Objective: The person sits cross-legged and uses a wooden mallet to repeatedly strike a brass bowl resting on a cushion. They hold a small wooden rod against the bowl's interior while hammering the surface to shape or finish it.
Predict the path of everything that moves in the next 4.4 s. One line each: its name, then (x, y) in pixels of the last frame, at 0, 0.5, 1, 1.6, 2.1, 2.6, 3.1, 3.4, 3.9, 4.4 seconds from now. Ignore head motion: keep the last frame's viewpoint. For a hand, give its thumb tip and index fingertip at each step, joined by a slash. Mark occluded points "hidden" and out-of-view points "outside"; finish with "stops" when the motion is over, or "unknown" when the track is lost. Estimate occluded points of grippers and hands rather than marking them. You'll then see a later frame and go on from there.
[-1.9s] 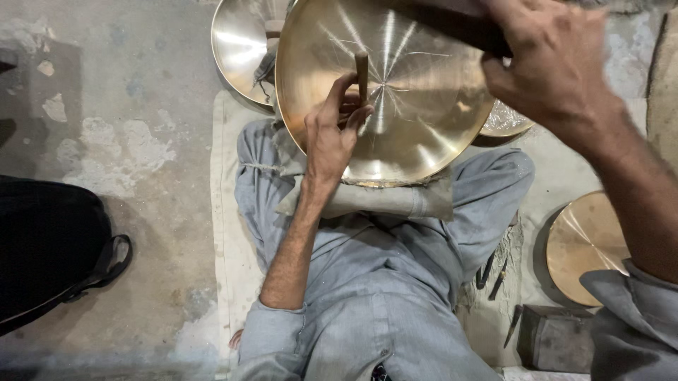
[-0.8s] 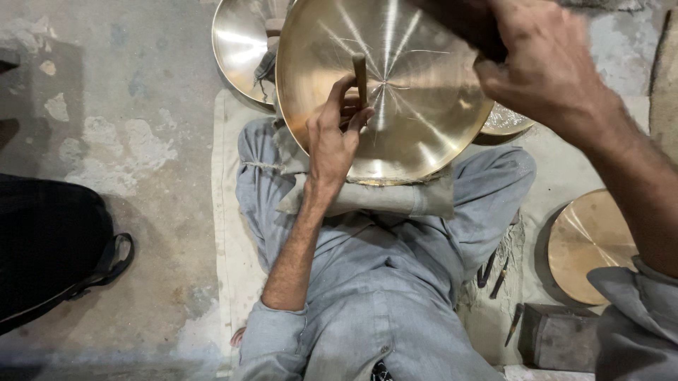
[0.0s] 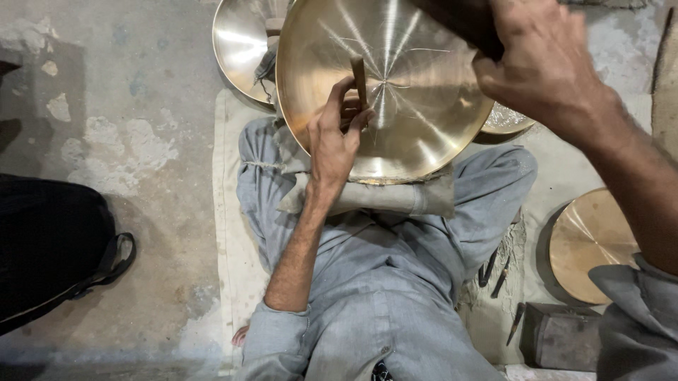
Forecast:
dark wooden mallet bat: (466, 21) (463, 24) (459, 35) (464, 30) (452, 37) (456, 33) (464, 44) (464, 49) (473, 62) (461, 62)
small rod-shaped chisel: (360, 85) (361, 89) (358, 92) (360, 94) (358, 94) (360, 98) (362, 99) (362, 103) (362, 105) (368, 105)
left hand: (366, 111)/(356, 78) (368, 113)/(355, 82) (364, 116)/(352, 85) (366, 116)/(356, 86) (367, 118)/(355, 87) (368, 120)/(356, 91) (366, 123)/(358, 89) (371, 125)/(358, 91) (366, 129)/(355, 93) (370, 129)/(363, 90)
right hand: (480, 46)/outside (499, 44)/(473, 7) (481, 37)/(460, 11) (491, 60)/(449, 31) (462, 63)/(450, 24) (471, 55)/(459, 13) (479, 48)/(460, 20) (490, 59)/(466, 21) (481, 65)/(454, 35) (475, 91)/(462, 57)

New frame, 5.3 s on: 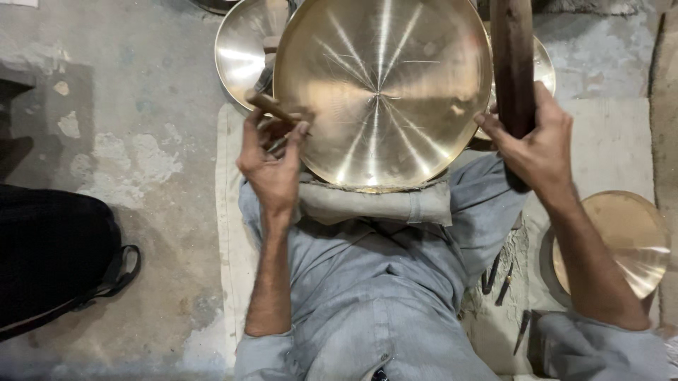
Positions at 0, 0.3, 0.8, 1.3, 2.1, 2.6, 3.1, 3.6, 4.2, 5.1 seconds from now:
dark wooden mallet bat: (514, 69) (493, 67) (524, 26) (510, 36) (481, 20) (497, 16) (500, 18) (493, 21) (507, 26) (515, 37)
small rod-shaped chisel: (275, 110) (278, 98) (347, 63) (356, 57) (358, 61) (357, 59) (361, 59) (370, 60) (374, 60) (380, 65)
left hand: (300, 123)/(273, 103) (303, 117)/(276, 89) (362, 88)/(348, 58) (372, 81)/(352, 45) (373, 81)/(354, 49) (374, 82)/(352, 49) (376, 84)/(350, 47) (378, 85)/(366, 55) (381, 89)/(368, 51) (385, 94)/(378, 56)
right hand: (479, 116)/(503, 92) (468, 124)/(488, 89) (477, 39)/outside (524, 77)/(539, 29) (524, 34)/(518, 15) (490, 25)/(506, 21) (498, 26)/(495, 19) (514, 37)/(519, 21) (525, 45)/(520, 20) (517, 65)/(520, 26)

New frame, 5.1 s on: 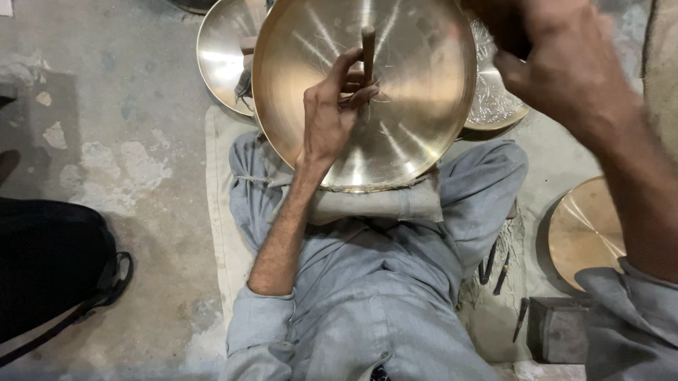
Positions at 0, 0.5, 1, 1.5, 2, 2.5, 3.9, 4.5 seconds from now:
dark wooden mallet bat: (503, 23) (517, 23) (508, 21) (487, 31) (488, 45) (485, 57) (501, 65) (511, 67)
small rod-shaped chisel: (368, 58) (371, 59) (375, 61) (381, 66) (386, 70) (389, 74) (398, 84) (396, 88)
left hand: (374, 88)/(365, 49) (374, 89)/(365, 50) (374, 90)/(368, 54) (375, 92)/(377, 60) (374, 97)/(382, 62) (375, 102)/(383, 70) (374, 113)/(393, 78) (374, 115)/(392, 81)
right hand: (506, 52)/(508, 11) (531, 39)/(509, 9) (528, 47)/(517, 15) (520, 48)/(507, 11) (523, 52)/(511, 26) (523, 66)/(508, 38) (492, 100)/(509, 71) (492, 107)/(506, 86)

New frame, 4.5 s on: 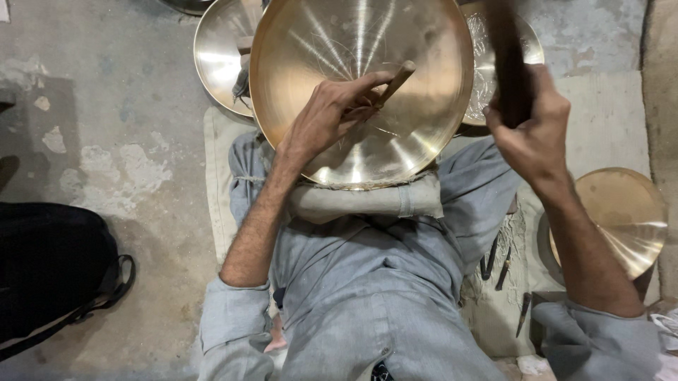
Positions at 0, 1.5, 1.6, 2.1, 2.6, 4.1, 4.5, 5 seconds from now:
dark wooden mallet bat: (509, 61) (479, 69) (489, 69) (449, 88) (488, 92) (472, 93) (477, 103) (508, 80)
small rod-shaped chisel: (394, 85) (394, 91) (395, 91) (398, 94) (395, 99) (394, 105) (394, 107) (390, 111)
left hand: (373, 113)/(390, 78) (372, 114)/(392, 84) (371, 116)/(391, 85) (372, 117)/(394, 90) (371, 122)/(393, 88) (370, 130)/(392, 98) (368, 130)/(392, 100) (364, 131)/(384, 101)
right hand: (491, 102)/(504, 80) (488, 113)/(504, 79) (482, 124)/(512, 75) (482, 136)/(482, 100) (470, 134)/(480, 105) (482, 139)/(491, 111) (478, 154)/(480, 115) (471, 149)/(488, 126)

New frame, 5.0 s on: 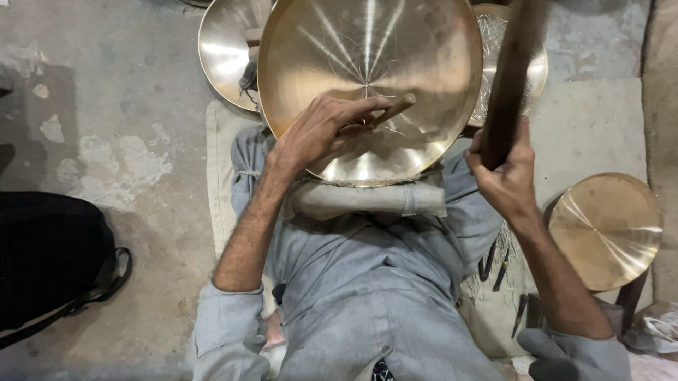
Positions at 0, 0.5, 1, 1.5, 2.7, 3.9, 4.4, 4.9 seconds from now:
dark wooden mallet bat: (511, 83) (495, 95) (476, 105) (455, 111) (489, 51) (508, 56) (525, 57) (508, 49)
small rod-shaped chisel: (393, 110) (391, 110) (386, 112) (384, 112) (295, 68) (401, 51) (401, 52) (407, 52)
left hand: (366, 130)/(387, 101) (365, 137)/(387, 102) (366, 138)/(383, 104) (364, 141)/(377, 103) (317, 92)/(290, 56) (379, 73)/(398, 39) (378, 76)/(398, 41) (381, 74)/(402, 43)
right hand: (472, 151)/(489, 129) (476, 153)/(482, 140) (484, 146)/(495, 122) (492, 148)/(492, 122) (465, 116)/(484, 96) (495, 111)/(530, 71) (512, 105)/(538, 60) (523, 93)/(541, 46)

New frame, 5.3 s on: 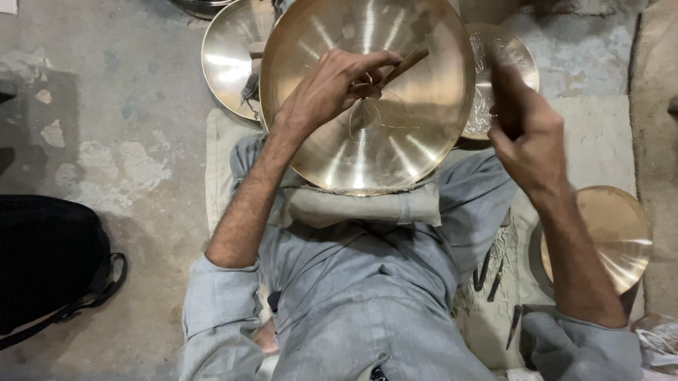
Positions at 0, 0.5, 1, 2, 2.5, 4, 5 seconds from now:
dark wooden mallet bat: (506, 79) (523, 63) (502, 57) (509, 49) (491, 46) (499, 37) (459, 52)
small rod-shaped chisel: (404, 68) (400, 66) (392, 65) (383, 66) (378, 67) (367, 70) (364, 73)
left hand: (378, 85)/(398, 62) (374, 88)/(394, 61) (371, 88)/(387, 59) (365, 93)/(377, 62) (363, 93)/(373, 63) (360, 97)/(364, 63) (356, 99)/(360, 68)
right hand: (505, 111)/(517, 64) (498, 112)/(531, 59) (500, 105)/(528, 52) (499, 84)/(517, 25) (507, 77)/(506, 15) (487, 64)/outside (493, 70)/(469, 33)

